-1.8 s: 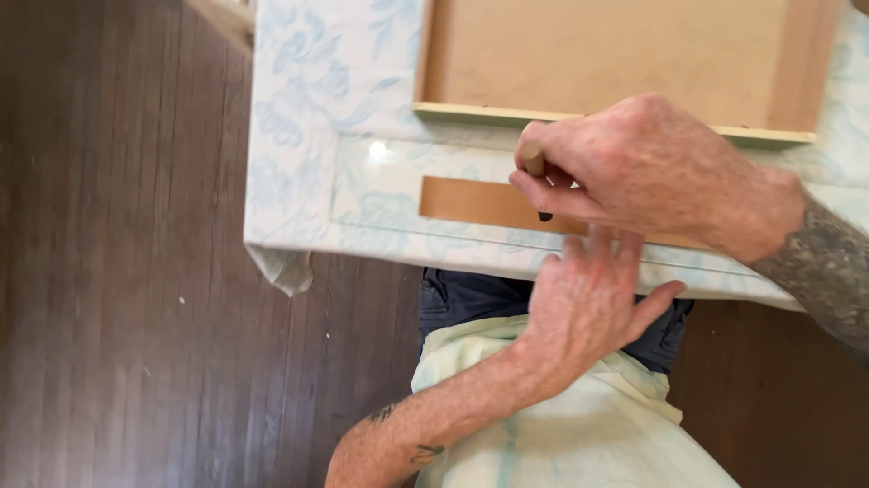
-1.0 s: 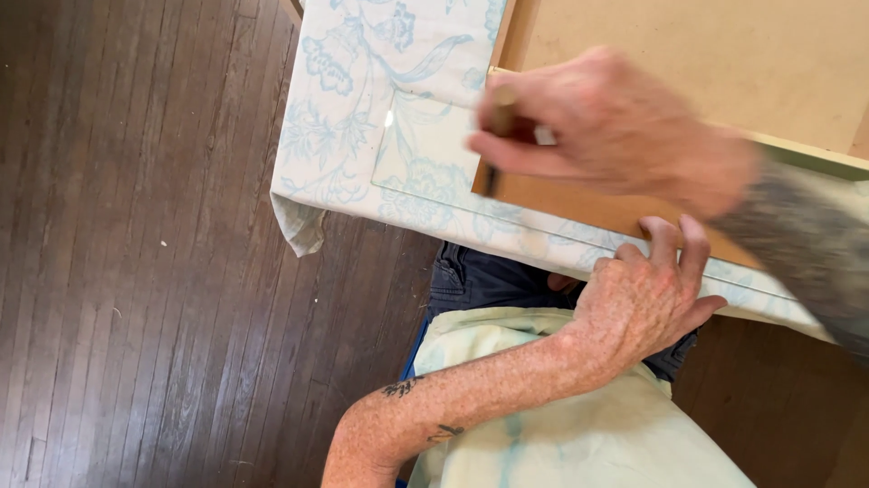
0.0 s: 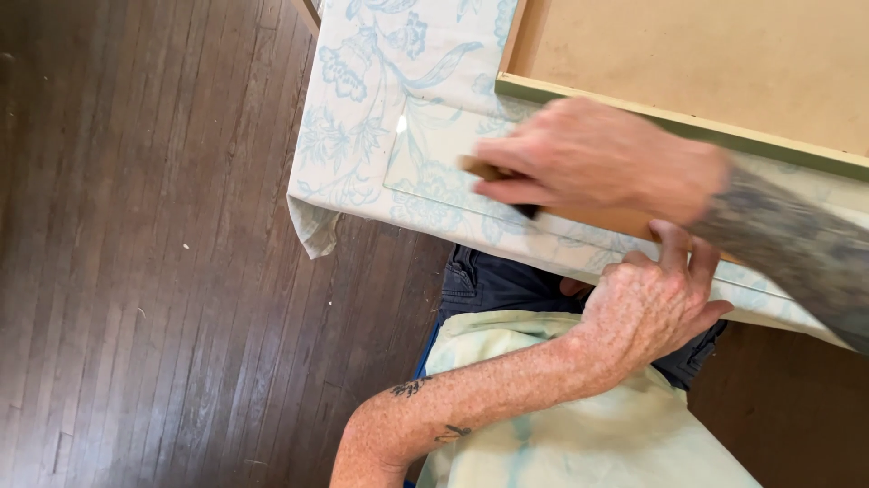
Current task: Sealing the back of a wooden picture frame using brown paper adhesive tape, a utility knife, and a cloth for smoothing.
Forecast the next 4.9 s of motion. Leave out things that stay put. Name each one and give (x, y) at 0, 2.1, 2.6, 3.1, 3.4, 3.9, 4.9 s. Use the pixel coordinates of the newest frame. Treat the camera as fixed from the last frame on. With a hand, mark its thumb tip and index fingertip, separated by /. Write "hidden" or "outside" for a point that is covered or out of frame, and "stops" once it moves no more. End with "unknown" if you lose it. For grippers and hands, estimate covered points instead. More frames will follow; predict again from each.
strip of brown paper tape: (627, 224) (755, 233) (769, 216) (732, 135) (713, 115) (700, 125) (696, 134)
left hand: (731, 305)/(681, 245) (672, 232)/(702, 169) (507, 196)/(527, 121) (519, 76)/(532, 10) (517, 66)/(522, 12) (514, 74)/(522, 23) (516, 79)/(519, 28)
right hand: (485, 194)/(511, 177) outside unknown

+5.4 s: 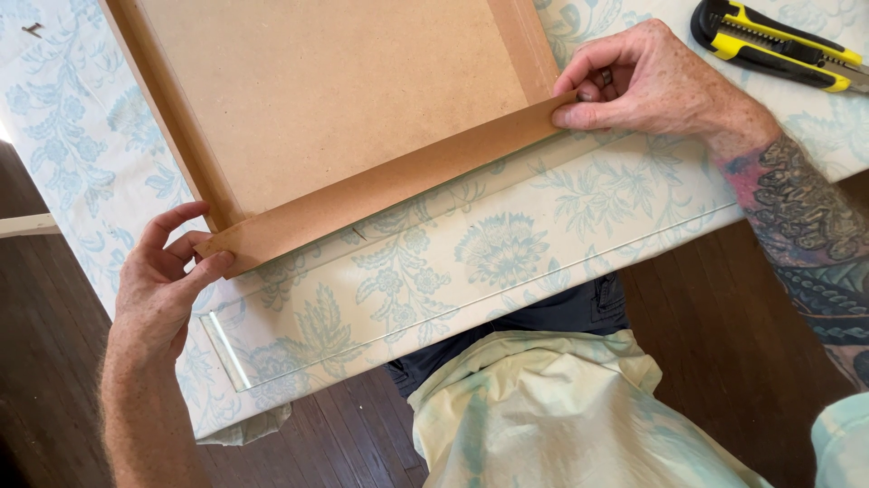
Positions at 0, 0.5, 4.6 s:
left hand: (226, 255)/(209, 205) (228, 255)/(210, 206) (334, 287)/(281, 258)
right hand: (557, 123)/(551, 105) (557, 125)/(552, 108) (438, 262)/(420, 248)

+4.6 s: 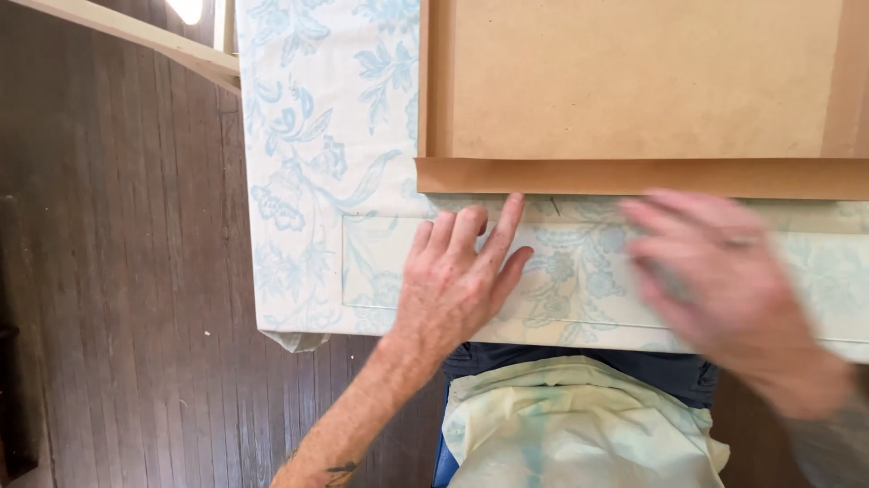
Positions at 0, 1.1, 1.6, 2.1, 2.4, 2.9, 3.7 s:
left hand: (526, 244)/(512, 194) (494, 240)/(472, 188) (474, 233)/(455, 186) (586, 243)/(585, 188) (588, 241)/(584, 185) (598, 239)/(595, 187) (596, 238)/(604, 192)
right hand: (645, 267)/(641, 246) (544, 261)/(538, 216) (678, 255)/(685, 221) (626, 255)/(622, 223) (626, 252)/(623, 223) (613, 259)/(619, 215) (813, 259)/(850, 221)

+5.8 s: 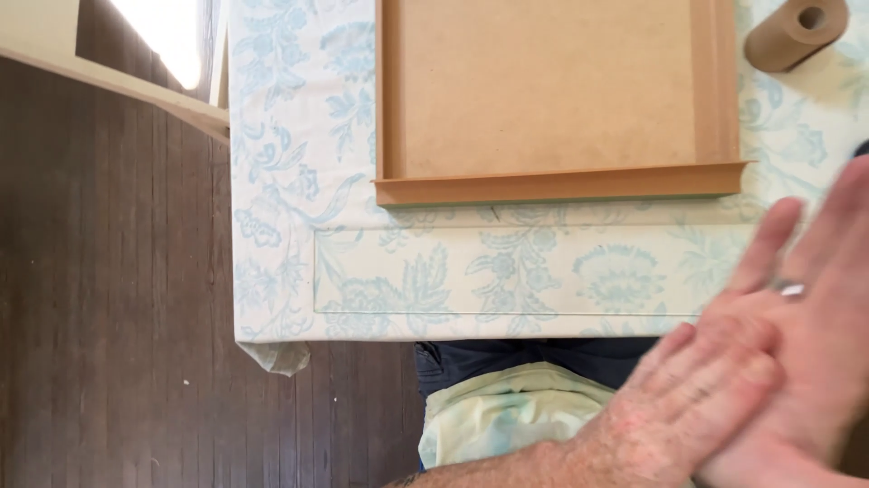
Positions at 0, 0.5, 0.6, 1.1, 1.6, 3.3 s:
left hand: (736, 446)/(784, 332) (542, 394)/(454, 274) (580, 410)/(523, 312) (629, 410)/(636, 397) (417, 321)/(432, 274) (335, 146)/(325, 121)

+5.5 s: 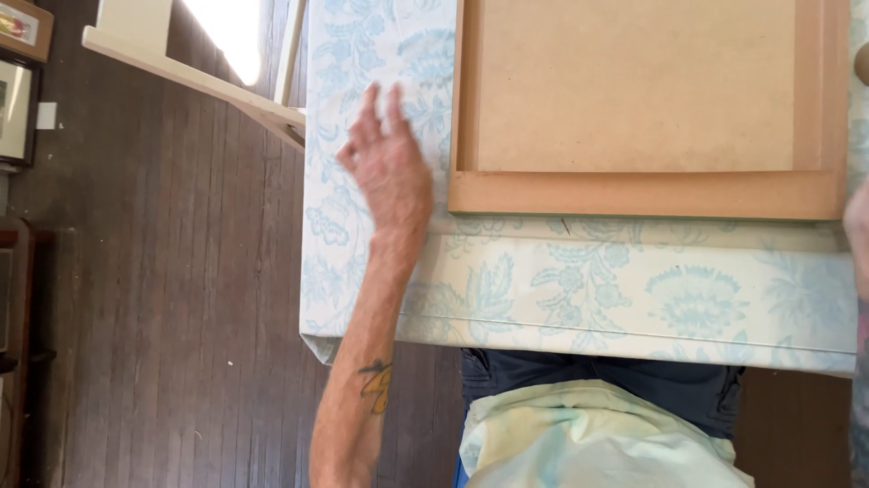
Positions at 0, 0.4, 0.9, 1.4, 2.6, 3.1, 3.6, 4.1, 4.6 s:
left hand: (399, 135)/(394, 85) (443, 248)/(441, 202) (432, 249)/(446, 206) (421, 248)/(445, 203) (424, 110)/(385, 73) (400, 125)/(369, 90) (434, 106)/(406, 73) (432, 91)/(414, 53) (822, 170)/(844, 147)
right hand: outside/(836, 147) (482, 272)/(456, 230) (484, 269)/(467, 217) (655, 275)/(666, 218) (833, 157)/(841, 99) unknown

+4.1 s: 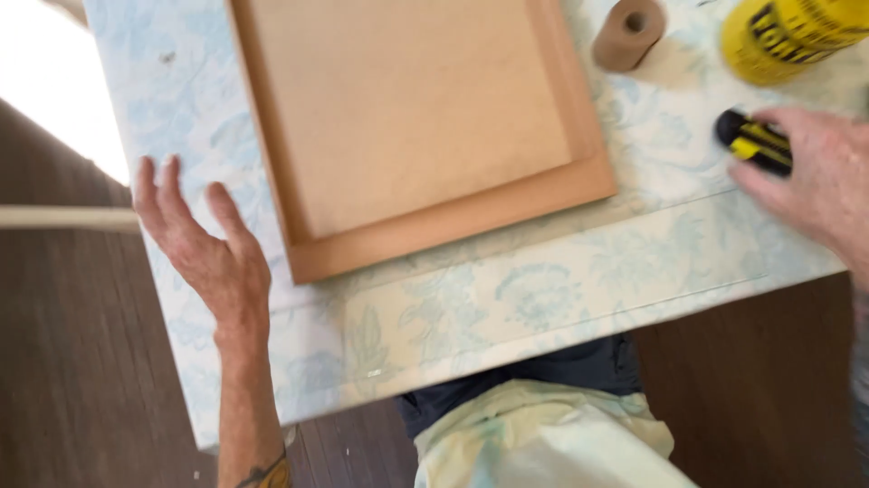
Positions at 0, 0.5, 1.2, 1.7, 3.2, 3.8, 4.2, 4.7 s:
yellow and black utility knife: (774, 149) (857, 222) (691, 306) (654, 273) (643, 268) (665, 295) (558, 341) (322, 330)
left hand: (206, 185)/(175, 155) (597, 143)/(604, 120) (594, 183)/(628, 103) (624, 130)/(653, 106) (640, 96)/(648, 107) (602, 138)/(617, 107) (399, 176)/(385, 148) (287, 290)/(263, 258)
right hand: (727, 164)/(753, 116) (852, 195)/(840, 197) (645, 307)/(656, 288) (611, 267)/(619, 244) (600, 270)/(622, 244) (623, 308)/(648, 284) (529, 347)/(546, 348) (321, 338)/(300, 326)

